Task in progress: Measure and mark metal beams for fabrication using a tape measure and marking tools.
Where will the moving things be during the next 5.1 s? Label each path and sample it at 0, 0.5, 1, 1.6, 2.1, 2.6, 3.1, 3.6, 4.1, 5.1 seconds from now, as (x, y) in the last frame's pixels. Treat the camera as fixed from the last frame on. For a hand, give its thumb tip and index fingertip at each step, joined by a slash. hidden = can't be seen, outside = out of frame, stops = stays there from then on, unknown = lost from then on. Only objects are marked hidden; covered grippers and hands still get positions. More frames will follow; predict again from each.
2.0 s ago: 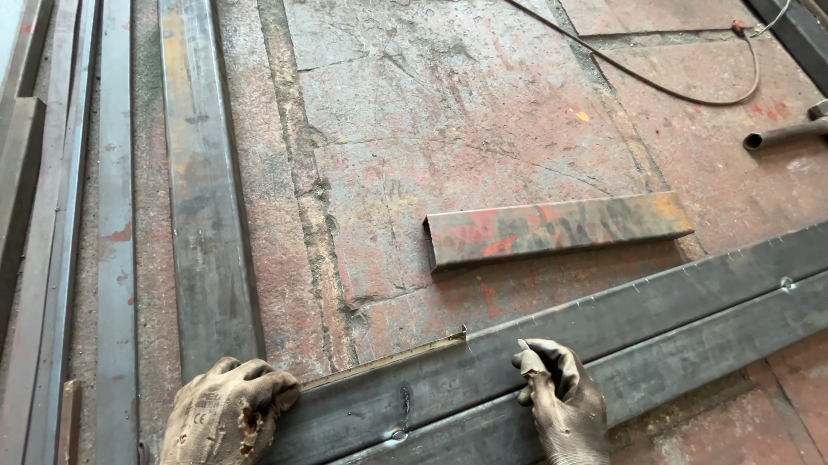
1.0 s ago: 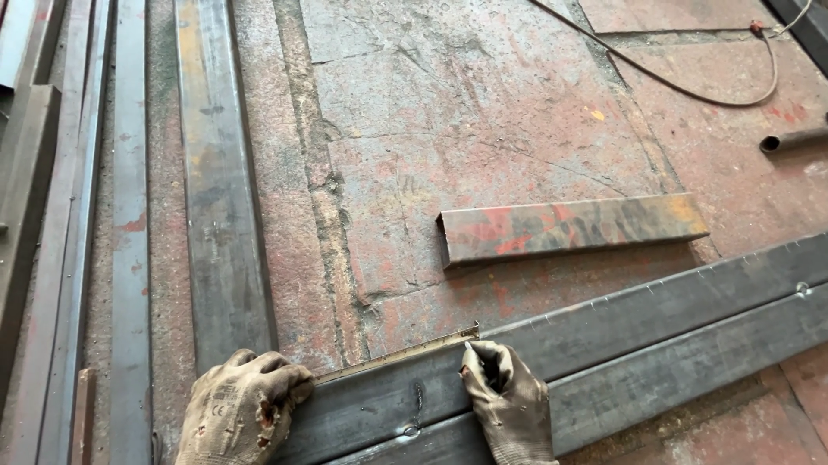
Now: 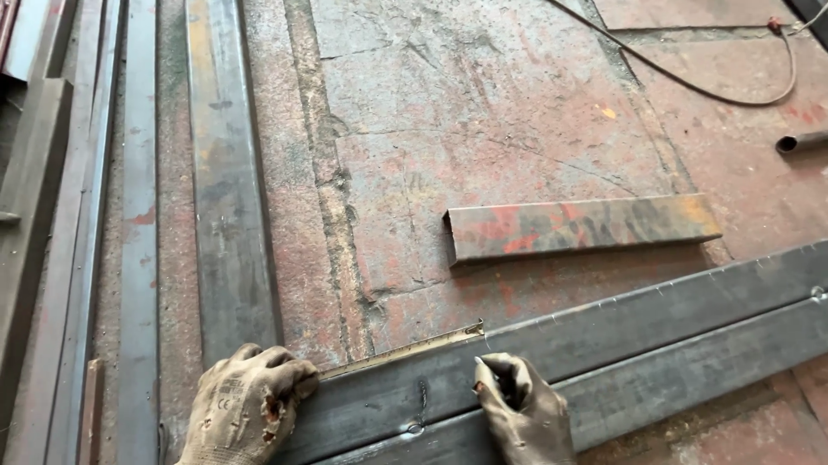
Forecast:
tape measure: (388, 354) (382, 357) (383, 357) (382, 356) (297, 375) stops
small white marking chalk: (479, 362) (426, 355) (409, 359) (488, 346) (491, 349) (418, 332) (435, 336) (450, 346) (449, 348) (388, 366)
left hand: (296, 398)/(313, 372) (294, 401)/(309, 374) (296, 402)/(311, 376) (289, 404)/(310, 376) (192, 411)/(209, 394) (182, 412)/(204, 395) (192, 416)/(209, 398) (202, 412)/(210, 386) (204, 405)/(208, 387) (200, 418)/(211, 394)
right hand: (480, 373)/(486, 362) (424, 366)/(434, 349) (411, 369)/(421, 356) (487, 362)/(493, 351) (501, 367)/(501, 349) (423, 338)/(419, 331) (439, 347)/(435, 336) (451, 356)/(454, 344) (451, 359)/(454, 346) (388, 377)/(397, 358)

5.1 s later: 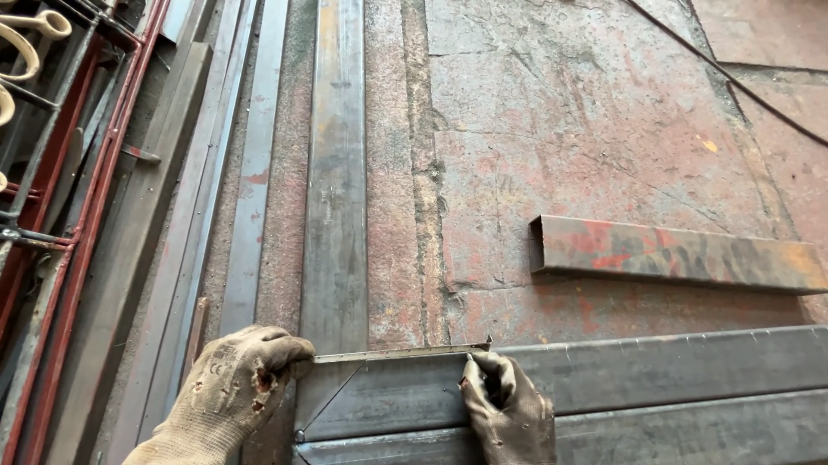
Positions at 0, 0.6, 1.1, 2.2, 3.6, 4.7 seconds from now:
tape measure: (388, 353) (388, 351) (391, 348) (382, 347) (314, 344) (296, 347)
small white marking chalk: (470, 359) (475, 353) (515, 350) (414, 350) (433, 324) (414, 327)
left hand: (305, 369)/(313, 349) (307, 365)/(313, 349) (300, 364)/(314, 341) (298, 361)/(313, 343) (237, 359)/(246, 351) (211, 363)/(214, 354)
right hand: (470, 369)/(478, 353) (475, 361)/(484, 348) (507, 365)/(511, 348) (409, 357)/(420, 347) (438, 332)/(437, 328) (418, 332)/(414, 336)

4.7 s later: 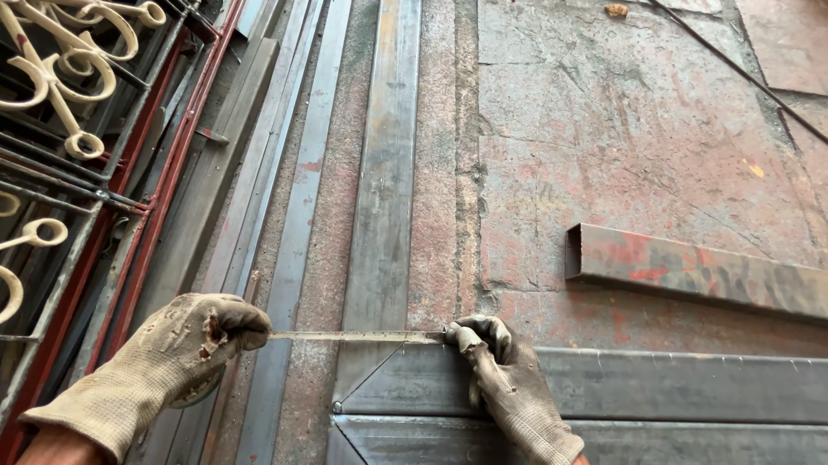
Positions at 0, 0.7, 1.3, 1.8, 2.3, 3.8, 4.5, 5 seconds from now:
tape measure: (339, 336) (338, 335) (336, 315) (323, 322) (365, 348) (360, 333) (363, 422) (385, 425)
small white marking chalk: (455, 328) (530, 353) (520, 384) hidden hidden (527, 395) (545, 398) (547, 411)
left hand: (263, 343)/(264, 335) (260, 363)/(262, 358) (274, 360)/(267, 349) (292, 359)/(264, 333) (297, 359)/(306, 348) (309, 339)/(299, 334) (412, 435)/(376, 336) (397, 394)/(381, 369)
right hand: (460, 334)/(453, 337) (536, 367)/(533, 358) (529, 401)/(531, 383) (535, 426)/(526, 403) (545, 404)/(541, 393) (534, 402)/(530, 391) (554, 409)/(550, 398) (524, 410)/(512, 406)

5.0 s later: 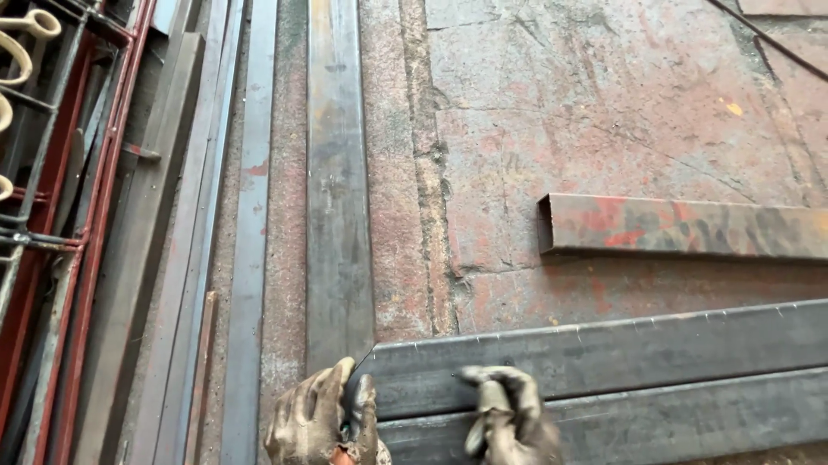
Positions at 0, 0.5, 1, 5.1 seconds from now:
tape measure: (352, 420) (344, 419) (425, 426) (352, 375)
small white marking chalk: (519, 384) (524, 394) (530, 405) hidden
left hand: (362, 387)/(344, 364) (355, 386)/(344, 366) (432, 384)/(397, 363) unknown
right hand: (493, 386)/(482, 383) (479, 411)/(472, 399) (541, 398)/(543, 384) outside

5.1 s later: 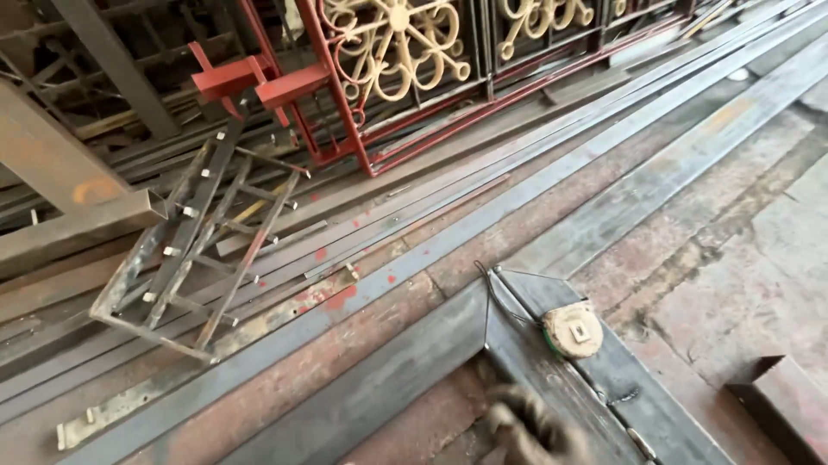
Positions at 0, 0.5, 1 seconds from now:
right hand: (500, 406)/(498, 397) (461, 420)/(459, 430) (446, 459)/(447, 459)

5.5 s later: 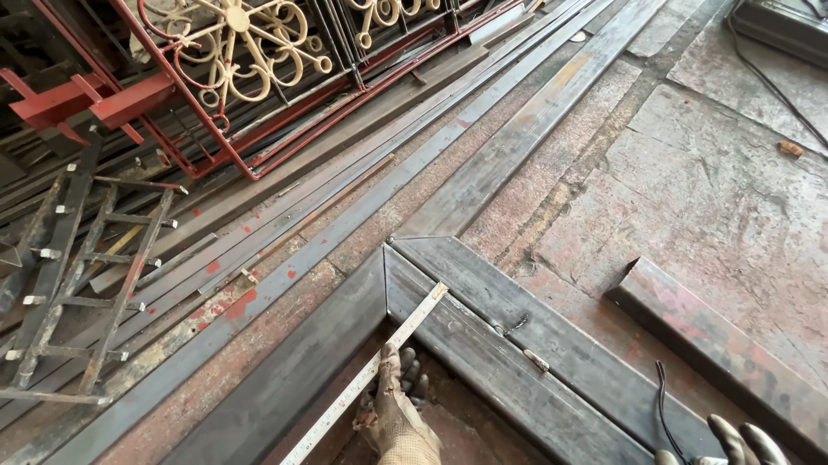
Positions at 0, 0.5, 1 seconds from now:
right hand: (688, 450)/(727, 425) (608, 439)/(631, 404) (454, 313)/(456, 281)

